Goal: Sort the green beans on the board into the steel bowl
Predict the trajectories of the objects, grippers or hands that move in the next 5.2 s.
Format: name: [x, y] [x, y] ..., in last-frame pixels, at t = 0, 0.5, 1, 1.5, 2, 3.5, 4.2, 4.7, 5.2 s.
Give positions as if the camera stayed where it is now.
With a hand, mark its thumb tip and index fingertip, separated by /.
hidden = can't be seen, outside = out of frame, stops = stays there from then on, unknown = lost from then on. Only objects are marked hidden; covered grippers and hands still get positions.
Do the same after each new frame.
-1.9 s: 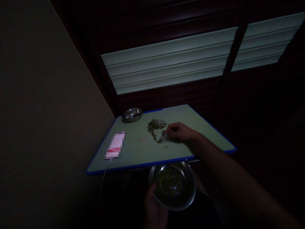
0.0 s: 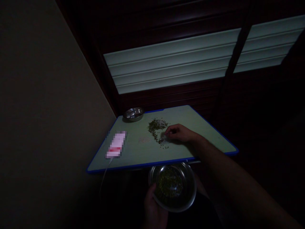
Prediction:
clear plastic scraper: [163, 138] [163, 138] [167, 140] [165, 139] [162, 145] [166, 134] [161, 141] [166, 140] [169, 140]
right hand: [168, 138]/[165, 136] [168, 138]/[166, 136] [170, 139]/[168, 136] [169, 139]/[167, 137] [165, 145]/[164, 141] [168, 134]/[168, 132] [165, 140]/[164, 138] [170, 140]/[171, 138] [171, 140]/[172, 138]

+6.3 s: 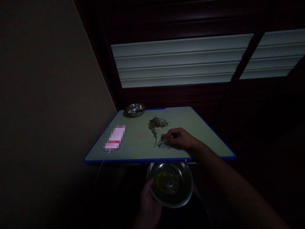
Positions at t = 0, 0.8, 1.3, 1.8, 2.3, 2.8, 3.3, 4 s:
clear plastic scraper: [164, 142] [165, 146] [166, 138] [167, 149] [165, 142] [165, 141] [165, 140] [163, 142]
right hand: [167, 142]/[167, 140] [168, 147]/[170, 143] [169, 139]/[172, 137] [171, 150]/[173, 146] [168, 144]/[171, 141] [167, 143]/[171, 140] stops

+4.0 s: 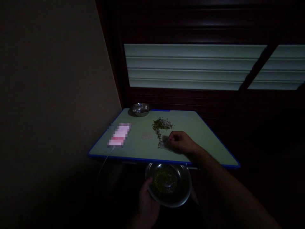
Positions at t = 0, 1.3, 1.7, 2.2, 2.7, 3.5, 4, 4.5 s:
clear plastic scraper: [165, 144] [165, 144] [163, 143] [158, 150] [158, 154] [166, 139] stops
right hand: [167, 144]/[171, 143] [168, 145]/[171, 143] [166, 144]/[168, 142] [159, 149]/[160, 147] [162, 154]/[162, 151] [170, 140]/[172, 139] stops

